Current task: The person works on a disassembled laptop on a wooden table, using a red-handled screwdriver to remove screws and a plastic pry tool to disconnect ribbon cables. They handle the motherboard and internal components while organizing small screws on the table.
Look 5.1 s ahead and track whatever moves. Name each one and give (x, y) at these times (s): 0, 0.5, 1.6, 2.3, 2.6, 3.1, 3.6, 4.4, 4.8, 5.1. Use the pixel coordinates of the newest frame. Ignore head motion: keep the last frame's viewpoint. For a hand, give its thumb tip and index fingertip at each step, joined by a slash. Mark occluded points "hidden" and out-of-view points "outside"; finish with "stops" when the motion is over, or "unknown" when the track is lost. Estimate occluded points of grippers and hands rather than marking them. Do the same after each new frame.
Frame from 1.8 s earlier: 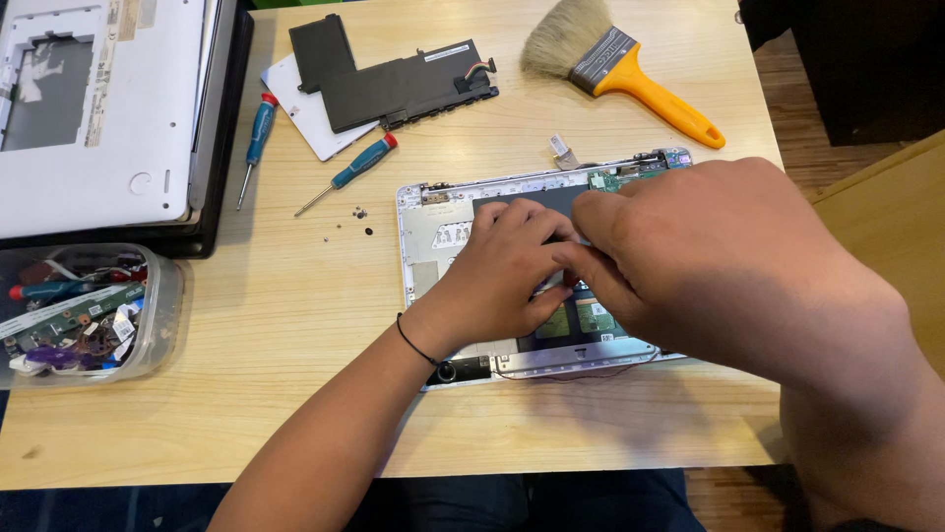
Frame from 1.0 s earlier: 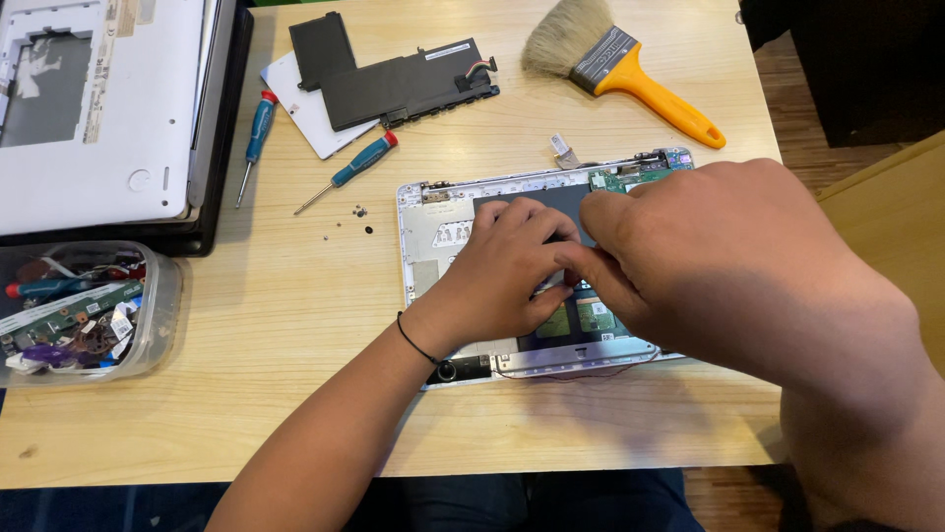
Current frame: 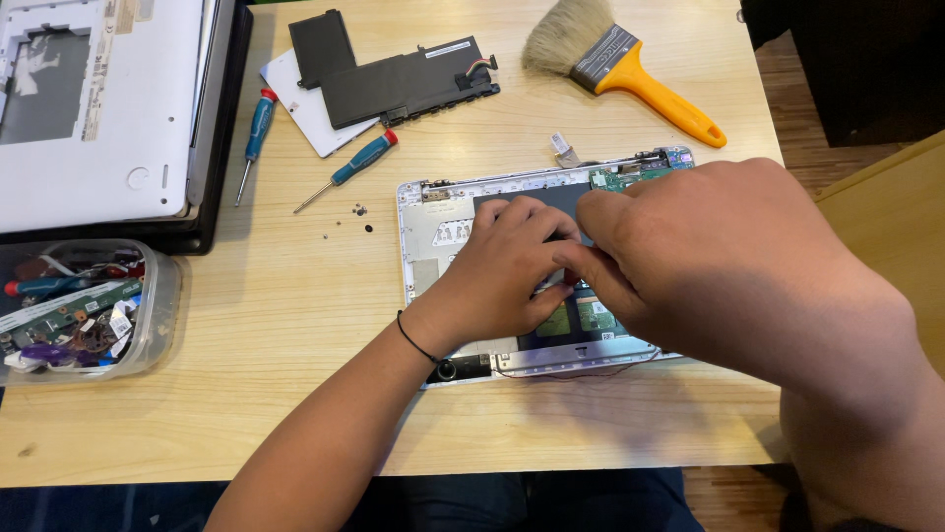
red-handled screwdriver: (570, 276) (573, 275) hidden hidden (583, 259) (584, 258) (585, 257) (604, 260) (600, 266) (597, 270)
left hand: (568, 286)/(581, 270) (564, 289)/(572, 277) (597, 268)/(615, 261) (614, 279)/(594, 260) (612, 269)/(584, 260) (620, 294)/(589, 272) (614, 285)/(564, 262) (592, 276)/(604, 271) (610, 295)/(605, 273) (605, 284)/(614, 286)
right hand: (569, 250)/(644, 255) (576, 246)/(650, 254) (633, 263)/(593, 271) (647, 255)/(611, 255) (613, 249)/(621, 224) (640, 292)/(586, 279) (607, 225)/(635, 226) (676, 285)/(651, 259) (608, 272)/(640, 268) (637, 277)/(626, 261)

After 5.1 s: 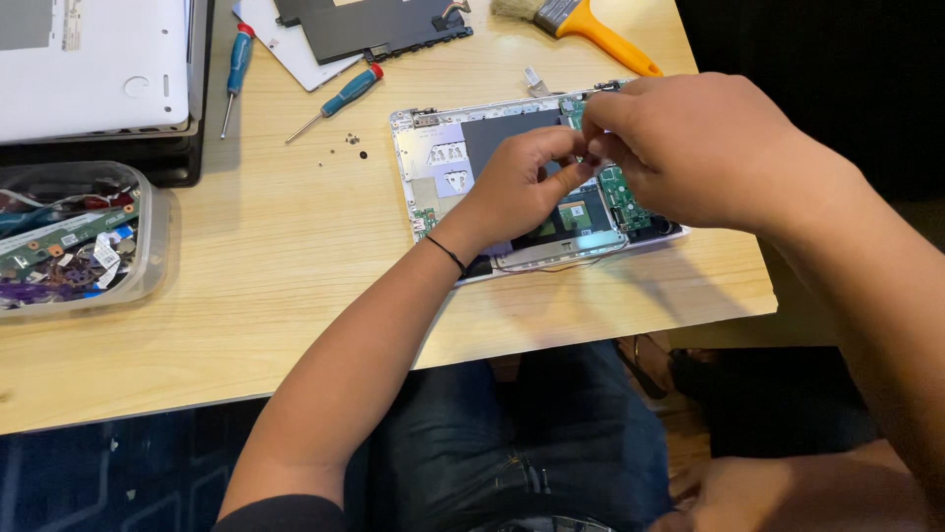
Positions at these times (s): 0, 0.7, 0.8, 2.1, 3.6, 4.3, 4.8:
red-handled screwdriver: (586, 154) (566, 136) (575, 131) (590, 146) hidden (581, 137) (585, 133)
left hand: (593, 167)/(599, 169) (576, 162)/(583, 125) (588, 160)/(575, 137) (582, 152)/(602, 131) (564, 159)/(571, 150) (583, 165)/(588, 138) (592, 166)/(586, 144)
right hand: (621, 149)/(609, 144) (571, 107)/(591, 103) (573, 107)/(603, 114) (589, 100)/(619, 114) (551, 121)/(589, 115) (582, 102)/(629, 85) (596, 94)/(648, 96)

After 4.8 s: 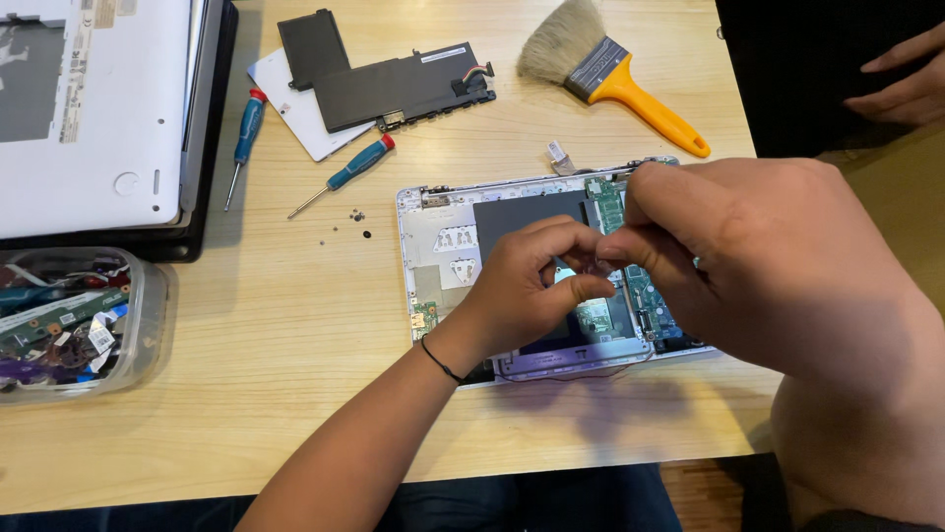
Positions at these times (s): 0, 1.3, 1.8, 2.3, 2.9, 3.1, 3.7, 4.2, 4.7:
red-handled screwdriver: (605, 263) (605, 263) (602, 265) (608, 261) (600, 251) (594, 264) (683, 154) (631, 140) (629, 125)
left hand: (614, 290)/(608, 265) (596, 270)/(614, 255) (585, 267)/(600, 261) (588, 270)/(602, 262) (619, 284)/(577, 262) (593, 286)/(583, 260) (568, 297)/(573, 213) (571, 295)/(582, 212) (578, 294)/(580, 214)
right hand: (619, 231)/(683, 244) (621, 234)/(670, 233) (600, 231)/(660, 230) (624, 233)/(657, 231) (689, 224)/(631, 249) (601, 250)/(622, 246) (693, 148)/(708, 111) (647, 139)/(642, 112) (638, 124)/(648, 98)

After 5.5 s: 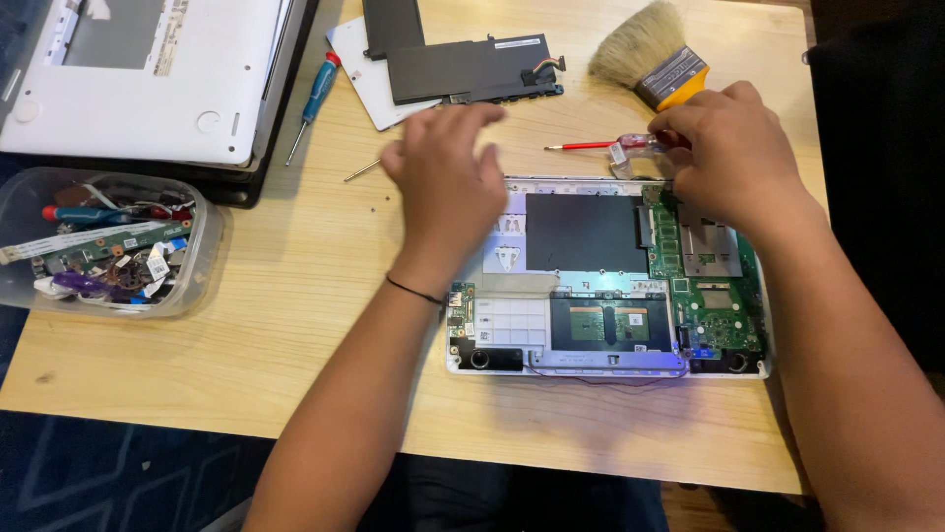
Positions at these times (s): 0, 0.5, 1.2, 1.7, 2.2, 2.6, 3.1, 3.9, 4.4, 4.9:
teal precision screwdriver with red cap: (369, 167) (418, 121) (685, 233) (655, 284) (657, 281) (644, 290) (629, 291) (655, 269) (659, 275) (668, 272)
left hand: (487, 153)/(503, 117) (406, 141)/(416, 117) (609, 264)/(623, 229) (594, 286)/(610, 247) (594, 287)/(614, 247) (594, 285)/(610, 246) (595, 287)/(606, 250) (584, 263)/(612, 244) (584, 263)/(612, 246) (621, 290)/(649, 278)
right hand: (681, 154)/(656, 130) (655, 133)/(665, 91) (687, 214)/(696, 235) (661, 274)/(675, 287) (668, 257)/(696, 280) (652, 280)/(679, 280) (681, 305)/(665, 302) (720, 294)/(655, 239) (654, 299)/(646, 235) (640, 281)/(656, 215)

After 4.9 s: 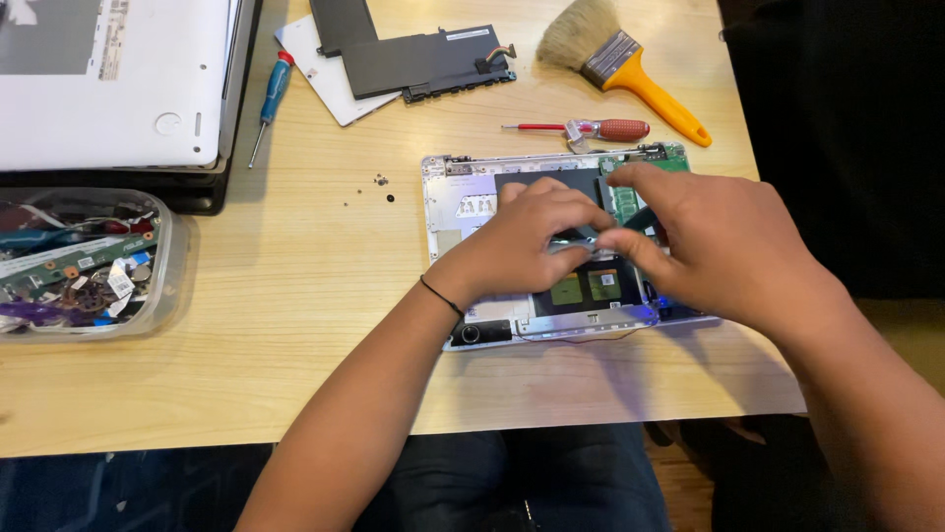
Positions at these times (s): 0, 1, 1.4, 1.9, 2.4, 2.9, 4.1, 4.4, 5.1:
red-handled screwdriver: (583, 129) (577, 128) (588, 120) (686, 220) (670, 229) (625, 232) (614, 236) (609, 238) (616, 244)
teal precision screwdriver with red cap: (632, 225) (429, 85) (428, 118) (436, 129) stops
left hand: (589, 252)/(613, 238) (400, 125)/(406, 123) (390, 147)/(404, 145) (414, 137)/(414, 130) (553, 192)/(563, 191) (590, 248)/(607, 240) (585, 244)/(581, 254) (591, 251)/(581, 254) (589, 257)/(580, 257)
right hand: (607, 239)/(614, 179) (606, 131)/(600, 114) (619, 144)/(611, 119) (694, 210)/(705, 214) (668, 219)/(686, 229) (640, 224)/(653, 216) (642, 217)/(666, 215) (649, 212)/(662, 224) (643, 229)/(651, 222)

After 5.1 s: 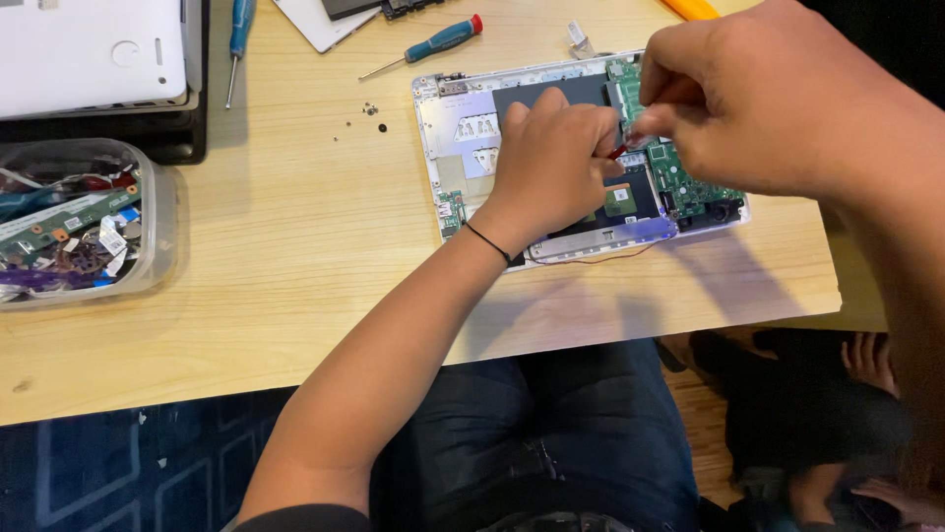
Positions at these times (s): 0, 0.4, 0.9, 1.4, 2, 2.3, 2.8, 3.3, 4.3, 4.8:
red-handled screwdriver: (632, 142) (643, 132) (643, 124) (660, 97) (687, 1) (677, 14) outside (727, 11) outside outside
opened laptop with exposed motherboard: (577, 157) (577, 157) (577, 157) (577, 157) (577, 157) (577, 157) (577, 157) (577, 157) (568, 160) (560, 166)
left hand: (601, 165)/(593, 164) (627, 167)/(604, 160) (656, 147)/(632, 122) (610, 138)/(624, 110) (609, 163)/(601, 70) (596, 170)/(601, 53) (500, 103)/(549, 64) (401, 55)/(440, 29) (587, 88)/(603, 59) (598, 107)/(609, 81)
right hand: (662, 118)/(671, 111) (666, 105)/(682, 119) (701, 106)/(673, 120) (679, 94)/(661, 66) outside (708, 16)/outside outside outside outside outside

